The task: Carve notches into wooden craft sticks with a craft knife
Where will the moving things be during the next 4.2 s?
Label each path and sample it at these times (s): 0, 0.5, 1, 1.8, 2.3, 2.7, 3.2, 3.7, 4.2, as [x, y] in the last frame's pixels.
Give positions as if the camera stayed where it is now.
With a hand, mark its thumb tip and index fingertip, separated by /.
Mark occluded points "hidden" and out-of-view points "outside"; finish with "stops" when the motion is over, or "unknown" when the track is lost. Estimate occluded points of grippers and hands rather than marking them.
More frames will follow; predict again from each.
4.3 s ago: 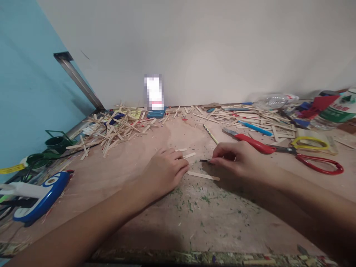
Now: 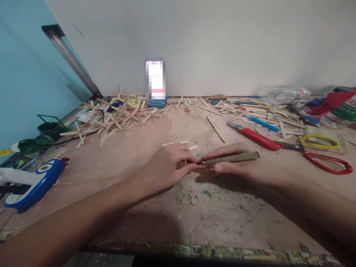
left hand: [195, 162]/[196, 167] [195, 156]/[193, 163] [197, 160]/[196, 163] [195, 167]/[196, 173] [188, 168]/[192, 176] [187, 166]/[192, 174] [188, 168]/[190, 175] stops
right hand: [207, 169]/[200, 161] [211, 154]/[200, 155] [210, 163]/[199, 156] unknown

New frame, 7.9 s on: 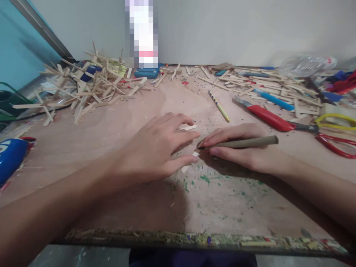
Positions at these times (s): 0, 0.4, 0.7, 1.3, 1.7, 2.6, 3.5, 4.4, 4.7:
olive-handled craft knife: [239, 144] [236, 146] [236, 146] [238, 153] [239, 153] [238, 157] [236, 147] stops
left hand: [196, 153]/[197, 140] [195, 172]/[204, 146] [195, 171]/[203, 145] [194, 168]/[200, 144] [194, 170]/[201, 143] [183, 148]/[198, 149] [199, 171]/[191, 154] [201, 175]/[194, 155] [201, 175]/[192, 156]
right hand: [207, 150]/[202, 151] [205, 152]/[200, 153] [204, 151]/[201, 153] [204, 153]/[203, 158] [203, 151]/[205, 158] [202, 154]/[201, 162] [203, 155]/[201, 156] [203, 157]/[200, 156] [204, 158]/[202, 160]

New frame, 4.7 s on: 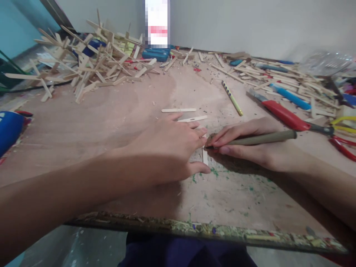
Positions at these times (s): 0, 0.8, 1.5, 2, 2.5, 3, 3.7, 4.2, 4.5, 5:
olive-handled craft knife: [251, 140] [255, 136] [257, 139] [252, 146] [253, 150] [252, 163] [254, 166] [256, 166] [262, 158] [265, 138]
wooden craft stick: [205, 153] [205, 152] [206, 153] [205, 152] [207, 152] [209, 155] [209, 156] [208, 156] [207, 150] [203, 145]
left hand: [208, 168]/[199, 148] [210, 170]/[205, 143] [187, 140]/[200, 145] [190, 140]/[191, 146] [187, 143]/[189, 148] [188, 147]/[188, 152] [190, 145]/[190, 150] [188, 147]/[189, 150] [191, 146]/[190, 149] [211, 159]/[204, 128]
right hand: [216, 150]/[213, 152] [217, 141]/[217, 142] [216, 141]/[215, 145] [214, 143]/[210, 147] [212, 145]/[210, 150] [207, 148]/[211, 157] [210, 148]/[214, 156] [209, 149]/[215, 159] [213, 145]/[216, 155] [220, 139]/[218, 142]

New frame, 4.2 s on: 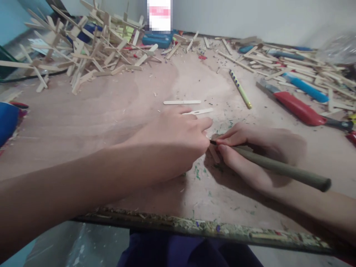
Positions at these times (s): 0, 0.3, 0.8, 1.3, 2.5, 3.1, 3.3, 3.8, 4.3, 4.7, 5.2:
olive-handled craft knife: [269, 164] [277, 155] [280, 133] [270, 132] [266, 134] [266, 135] [266, 138] [268, 139] [268, 136] [266, 137] [266, 139]
wooden craft stick: [213, 151] [212, 145] [207, 140] [207, 146] stops
left hand: [192, 142]/[193, 145] [195, 141]/[194, 144] [216, 155]/[210, 122] [207, 161]/[214, 126] [208, 162]/[214, 127] [208, 163]/[213, 127] [211, 165]/[213, 127] [209, 168]/[210, 130] stops
right hand: [216, 145]/[222, 155] [220, 140]/[223, 151] [227, 134]/[225, 137] [224, 139]/[222, 138] [222, 143]/[219, 144] [221, 144]/[219, 146] [220, 144]/[222, 149] [221, 145]/[226, 151] [224, 144]/[223, 147] [222, 147]/[220, 146] [223, 146]/[222, 151]

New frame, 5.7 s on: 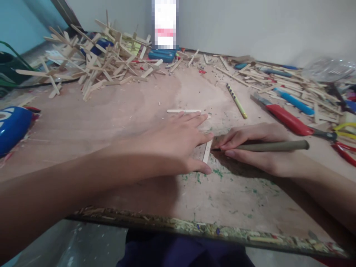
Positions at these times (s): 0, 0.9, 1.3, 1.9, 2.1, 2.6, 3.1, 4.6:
olive-handled craft knife: [260, 147] [259, 145] [260, 143] [255, 137] [257, 136] [259, 139] [261, 139] [252, 130]
wooden craft stick: [207, 151] [208, 152] [207, 153] [207, 153] [207, 152] [208, 152] [203, 143] [204, 139]
left hand: [207, 171]/[211, 136] [207, 172]/[212, 136] [208, 173]/[212, 137] [206, 172]/[211, 137] [207, 173]/[211, 136] [208, 172]/[212, 136] [200, 163]/[209, 126] [193, 135]/[185, 144]
right hand: [222, 153]/[225, 159] [220, 153]/[221, 156] [221, 150]/[219, 150] [219, 146]/[217, 147] [218, 145]/[218, 146] [220, 147]/[219, 150] [224, 150]/[224, 150] [244, 132]/[241, 133]

